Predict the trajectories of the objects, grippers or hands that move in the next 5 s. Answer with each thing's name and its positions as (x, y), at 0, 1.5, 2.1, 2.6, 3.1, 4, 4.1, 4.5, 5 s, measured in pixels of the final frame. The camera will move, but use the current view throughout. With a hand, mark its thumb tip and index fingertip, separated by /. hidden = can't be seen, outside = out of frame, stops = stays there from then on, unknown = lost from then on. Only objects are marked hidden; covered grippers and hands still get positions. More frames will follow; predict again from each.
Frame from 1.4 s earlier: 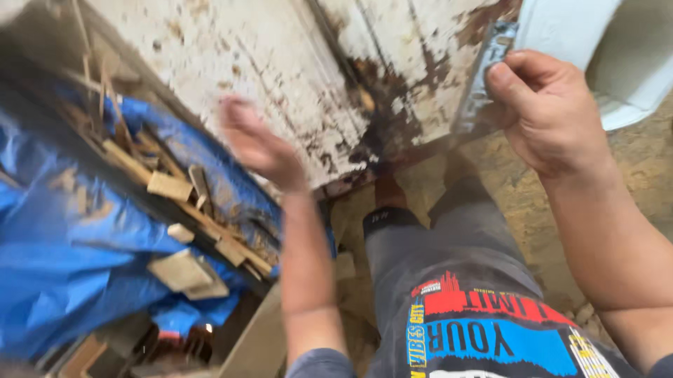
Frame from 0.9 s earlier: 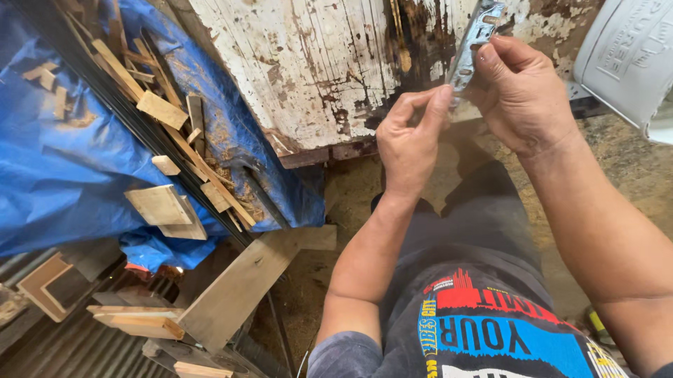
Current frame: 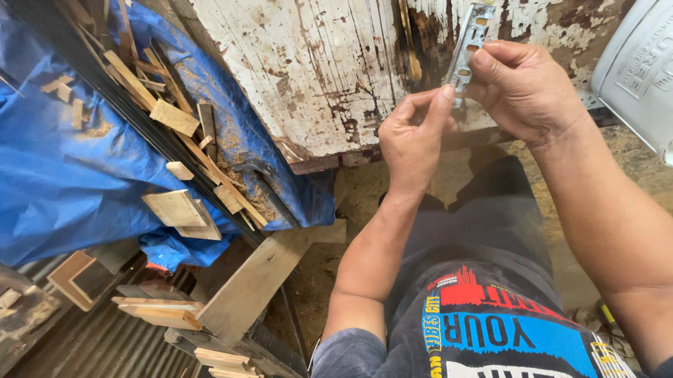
slotted metal planer blade: (467, 53) outside outside outside outside outside outside outside outside
right hand: (482, 58)/(468, 56) (431, 5)/outside outside outside outside (442, 9)/outside (444, 9)/outside (444, 0)/outside outside

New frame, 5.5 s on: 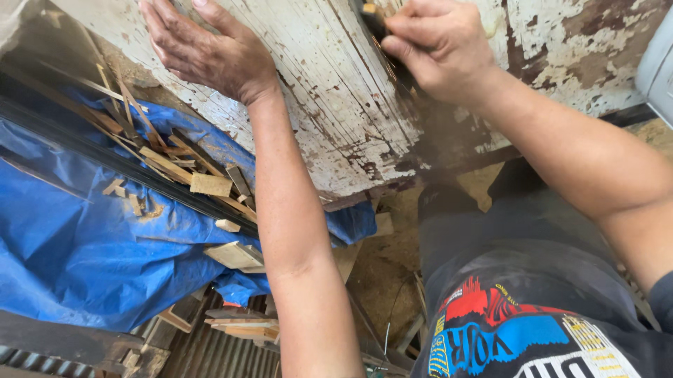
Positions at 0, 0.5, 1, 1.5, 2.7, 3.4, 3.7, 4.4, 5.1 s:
slotted metal planer blade: (375, 24) (383, 35) hidden hidden outside outside outside outside outside
left hand: (201, 6)/outside (202, 7)/outside (197, 11)/(155, 3) (265, 119)/(285, 110) outside outside outside outside outside
right hand: (390, 57)/(391, 48) (395, 53)/(393, 41) (411, 28)/(417, 19) outside outside outside outside outside outside

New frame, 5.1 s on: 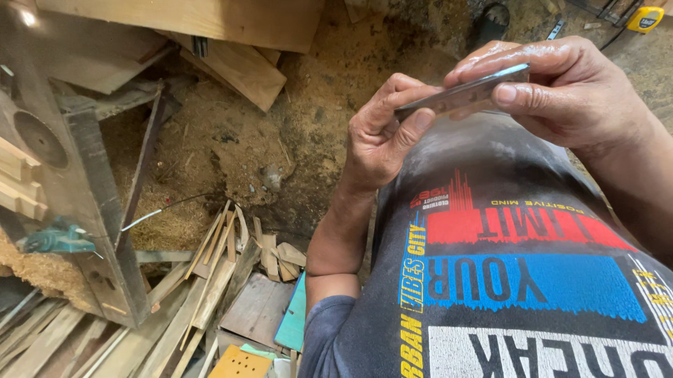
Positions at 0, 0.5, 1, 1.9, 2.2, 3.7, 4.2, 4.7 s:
slotted metal planer blade: (462, 93) (459, 89) (467, 86) (476, 77) (483, 78) (500, 88) (496, 86) (489, 52)
left hand: (429, 118)/(434, 100) (429, 119)/(435, 92) (438, 118)/(446, 86) (431, 107)/(445, 80) (431, 109)/(446, 86) (451, 119)/(463, 95) (450, 119)/(461, 87) (460, 90)/(465, 59)
right hand: (501, 99)/(477, 84) (513, 80)/(507, 67) (531, 74)/(523, 58) (536, 67)/(514, 52) (547, 68)/(519, 41) (545, 88)/(522, 54) (542, 85)/(514, 58) (530, 32)/(520, 44)

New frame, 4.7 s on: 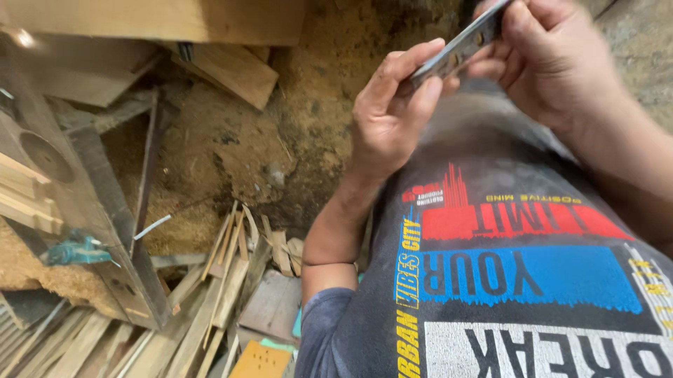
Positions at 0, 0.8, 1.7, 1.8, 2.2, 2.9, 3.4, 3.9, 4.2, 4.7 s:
slotted metal planer blade: (463, 45) outside outside outside outside outside outside outside outside outside
left hand: (436, 88)/(437, 56) outside outside outside outside outside outside outside outside outside
right hand: (505, 19)/(496, 32) outside outside outside outside outside outside outside outside outside

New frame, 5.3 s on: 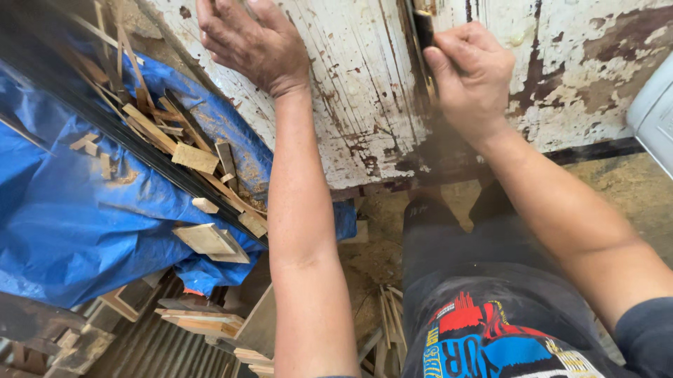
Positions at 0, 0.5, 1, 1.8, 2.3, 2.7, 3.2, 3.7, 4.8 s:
slotted metal planer blade: (425, 31) (423, 26) (428, 6) (406, 57) (396, 13) (408, 7) (408, 8) (414, 10) (414, 8)
left hand: outside outside outside outside outside (241, 6)/outside (242, 2)/outside outside outside
right hand: (429, 46)/(430, 36) (428, 42)/(431, 30) (430, 32)/(431, 21) (416, 37)/(414, 29) (404, 21)/(400, 7) (416, 30)/(410, 22) (416, 28)/(413, 21) (419, 17)/(415, 13) (423, 19)/(419, 7)

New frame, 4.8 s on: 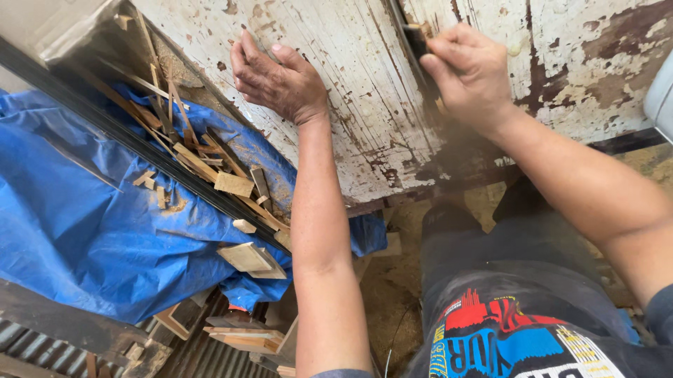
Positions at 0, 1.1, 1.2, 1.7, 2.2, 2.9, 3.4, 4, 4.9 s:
slotted metal planer blade: (417, 43) outside outside hidden hidden outside outside outside outside
left hand: (276, 44)/(243, 29) (261, 34)/(232, 16) (256, 48)/(233, 28) (386, 237)/(381, 228) (407, 259)/(406, 251) outside outside outside outside

